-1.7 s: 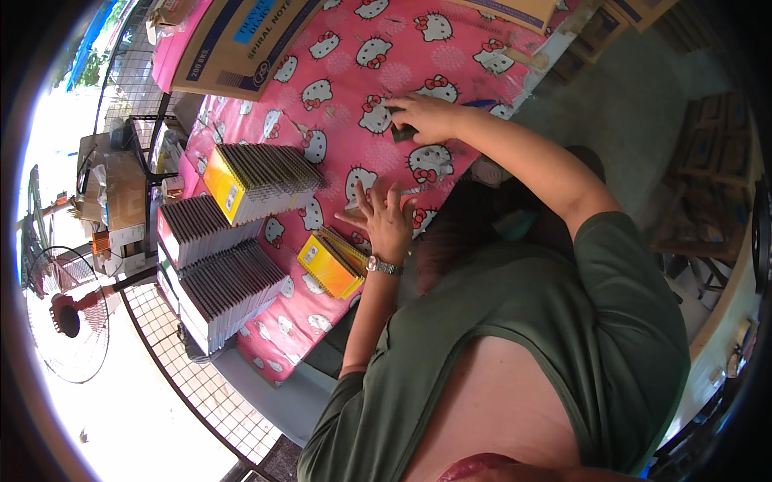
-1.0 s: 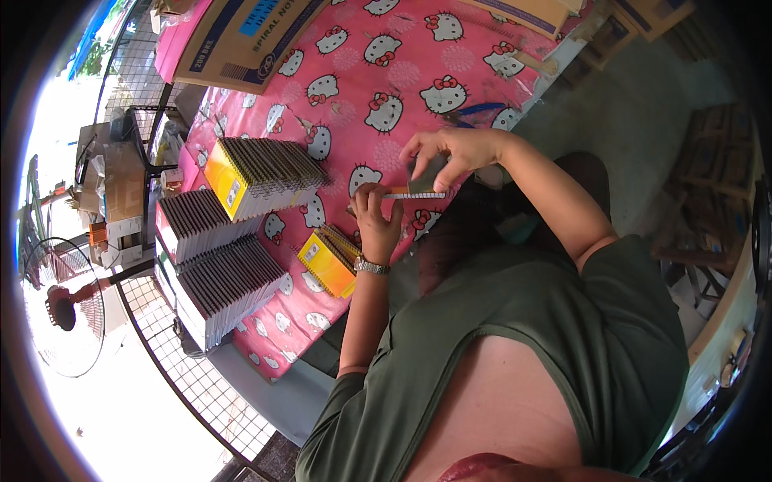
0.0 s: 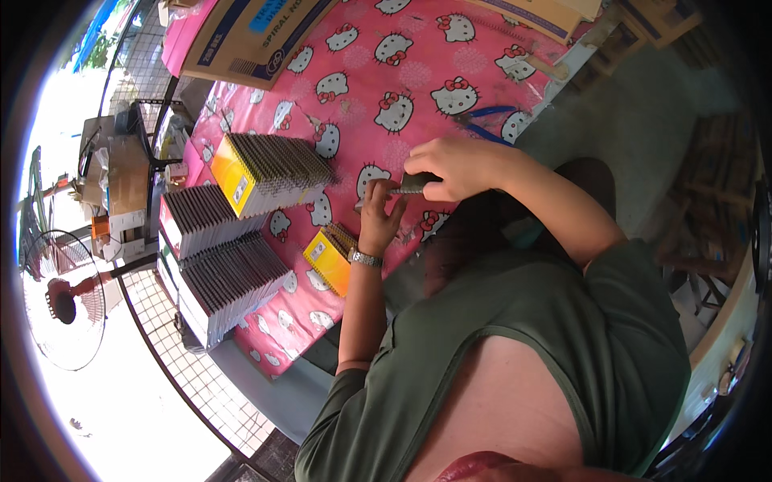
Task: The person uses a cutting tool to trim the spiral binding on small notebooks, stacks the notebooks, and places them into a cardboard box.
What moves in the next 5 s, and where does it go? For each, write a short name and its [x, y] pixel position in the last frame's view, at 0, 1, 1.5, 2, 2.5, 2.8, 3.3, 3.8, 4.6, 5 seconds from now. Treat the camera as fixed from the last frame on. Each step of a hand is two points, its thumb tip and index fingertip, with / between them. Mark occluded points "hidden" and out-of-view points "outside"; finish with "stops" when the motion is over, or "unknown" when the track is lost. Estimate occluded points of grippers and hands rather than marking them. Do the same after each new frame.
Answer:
dark green rubber pad: [417, 182] [394, 90] stops
blue-handled cutting pliers: [482, 122] [479, 147] [422, 229] [431, 244] [470, 145] stops
single yellow spiral notebook: [408, 190] [424, 185] [423, 188] [415, 193] [333, 266] [343, 250] [346, 253] hidden hidden hidden
small stack of yellow notebooks: [330, 258] [330, 258] [330, 258] [330, 258] [338, 264] [349, 254] [352, 258] [523, 95] [511, 83] [204, 153]
left hand: [404, 199]/[395, 184] [396, 204]/[383, 193] [393, 213]/[392, 205] [395, 222]/[389, 213] [300, 266]/[283, 267] [331, 260]/[332, 252] [334, 258]/[337, 246] [514, 116]/[497, 67] [496, 100]/[480, 51] [190, 167]/[189, 148]
right hand: [428, 193]/[424, 180] [486, 163]/[479, 136] [430, 234]/[416, 211] [420, 243]/[414, 228] [360, 245]/[358, 229] [358, 259]/[357, 249] [363, 263]/[356, 246] [522, 126]/[554, 77] [517, 99]/[519, 48] [196, 143]/[212, 106]

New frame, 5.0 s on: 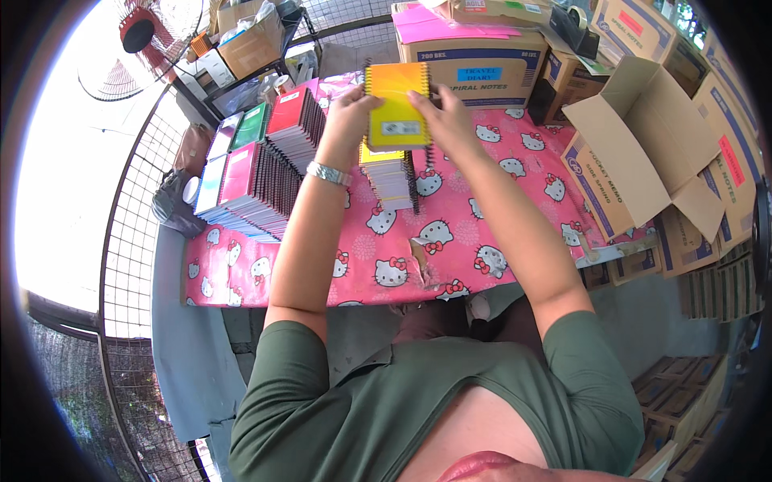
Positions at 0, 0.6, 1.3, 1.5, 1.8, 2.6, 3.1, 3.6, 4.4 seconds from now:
small stack of yellow notebooks: [397, 106] [377, 124] hidden hidden hidden hidden hidden hidden hidden
tall stack of yellow notebooks: [390, 176] [390, 176] [390, 176] [390, 176] [390, 176] [390, 176] [369, 148] [336, 222] [341, 227]
left hand: [380, 100]/[381, 90] [362, 119]/[373, 125] [422, 279]/[396, 256] [414, 280]/[385, 257] [416, 279]/[389, 257] [339, 233]/[335, 227] [350, 179]/[364, 174] [317, 248]/[330, 238] [305, 279]/[325, 281]
right hand: [409, 97]/[424, 90] [400, 108]/[383, 122] [527, 136]/[531, 144] [495, 99]/[498, 100] [635, 150]/[660, 131] [586, 191]/[594, 175] [408, 181]/[401, 174] [371, 263]/[383, 253] [506, 258]/[505, 238]

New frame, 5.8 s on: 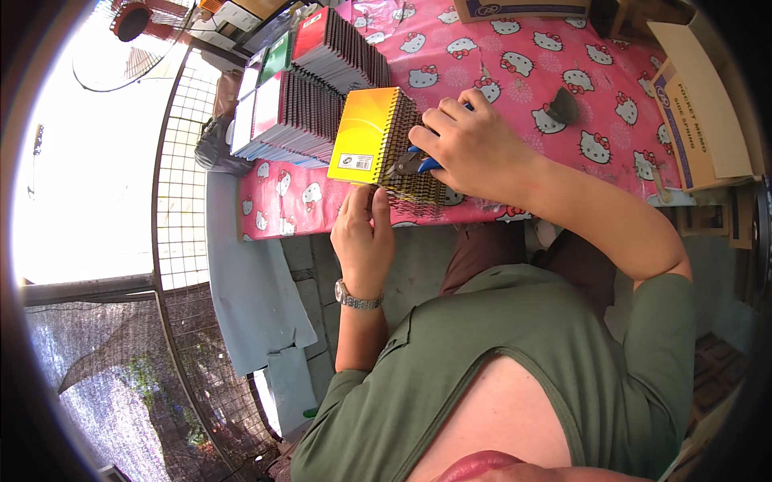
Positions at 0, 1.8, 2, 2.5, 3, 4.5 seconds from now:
blue-handled cutting pliers: [416, 163] [422, 171] [415, 176] [421, 178] [423, 177] [424, 187]
left hand: [377, 192]/[376, 195] [370, 194]/[376, 192] [386, 194]/[385, 192] [389, 195]/[387, 192] [387, 192]/[388, 191] [393, 202]/[393, 199]
right hand: [433, 165]/[427, 140] [430, 153]/[427, 147] [428, 158]/[426, 154] [428, 156]/[430, 153] [430, 154]/[428, 147] [440, 181]/[439, 174]

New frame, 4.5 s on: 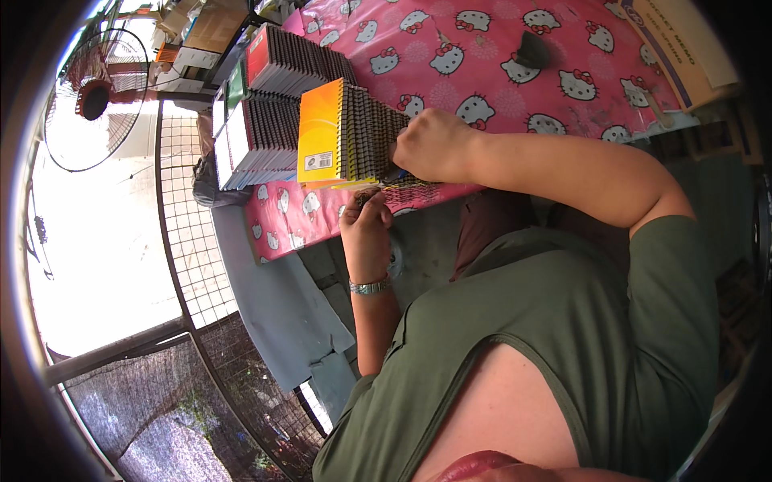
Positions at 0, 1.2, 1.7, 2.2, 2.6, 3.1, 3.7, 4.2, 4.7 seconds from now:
blue-handled cutting pliers: [401, 174] [417, 170] [419, 169] [421, 169] [419, 170] [420, 172] [431, 173] stops
bunch of black spiral offcuts: [363, 199] [374, 199] [376, 197] [377, 198] [379, 200] [383, 201] [386, 200] stops
left hand: [378, 194]/[377, 192] [386, 196]/[381, 190] [389, 194]/[383, 190] [388, 196]/[383, 193] [396, 196]/[389, 193] [401, 196]/[392, 191] [403, 194]/[394, 190] [406, 192]/[400, 192] [406, 193]/[401, 194]
right hand: [419, 162]/[418, 154] [426, 150]/[425, 144] [428, 144]/[425, 139] [429, 147]/[427, 143] [437, 157]/[434, 153] [434, 162]/[436, 160] [439, 151]/[442, 149] [438, 154]/[435, 152] [442, 153]/[442, 151]

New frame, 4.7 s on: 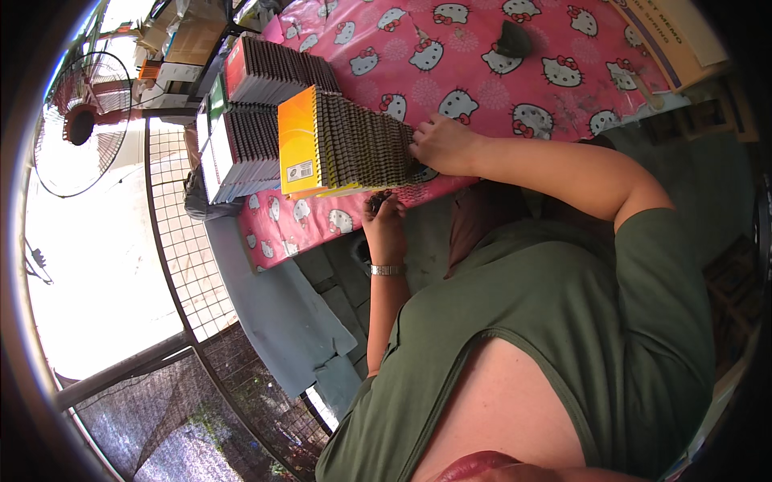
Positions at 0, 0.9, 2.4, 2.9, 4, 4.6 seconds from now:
blue-handled cutting pliers: [417, 172] [420, 176] [425, 175] [426, 178] [434, 170] [461, 150]
bunch of black spiral offcuts: [379, 201] [386, 200] [398, 198] [400, 198] [413, 192] [420, 189]
left hand: [392, 194]/[388, 196] [402, 195]/[393, 196] [417, 195]/[404, 190] [419, 193]/[405, 190] [426, 189]/[405, 187] [434, 189]/[421, 183]
right hand: [426, 152]/[426, 150] [429, 160]/[433, 159] [437, 159]/[439, 160] [439, 167]/[440, 166] [438, 152]/[437, 151] [466, 150]/[452, 134]

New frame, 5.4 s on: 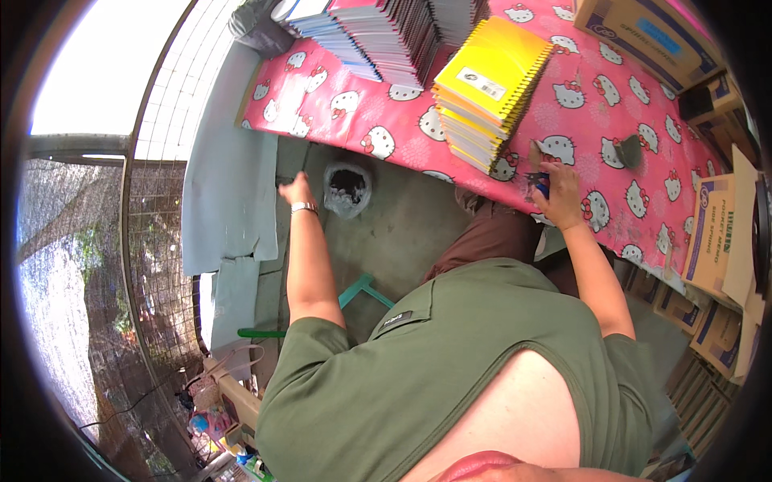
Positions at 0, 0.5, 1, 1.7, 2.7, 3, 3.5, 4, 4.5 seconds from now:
blue-handled cutting pliers: [538, 183] [538, 158] [526, 152] [527, 153] [518, 175] [525, 151] [522, 153] [517, 177] [524, 152]
left hand: [302, 173]/[283, 184] [542, 99]/[521, 71] [509, 99]/[514, 82] [494, 108]/[516, 81] [496, 107]/[517, 75] [496, 113]/[521, 75] [494, 110]/[520, 75] [492, 110]/[519, 77] [494, 112]/[526, 58]
right hand: [538, 188]/[545, 167] [531, 165]/[545, 128] [519, 170]/[529, 136] [525, 166]/[535, 138] [513, 171]/[505, 158] [523, 170]/[531, 137] [516, 173]/[517, 148] [512, 170]/[505, 156] [517, 168]/[525, 136]

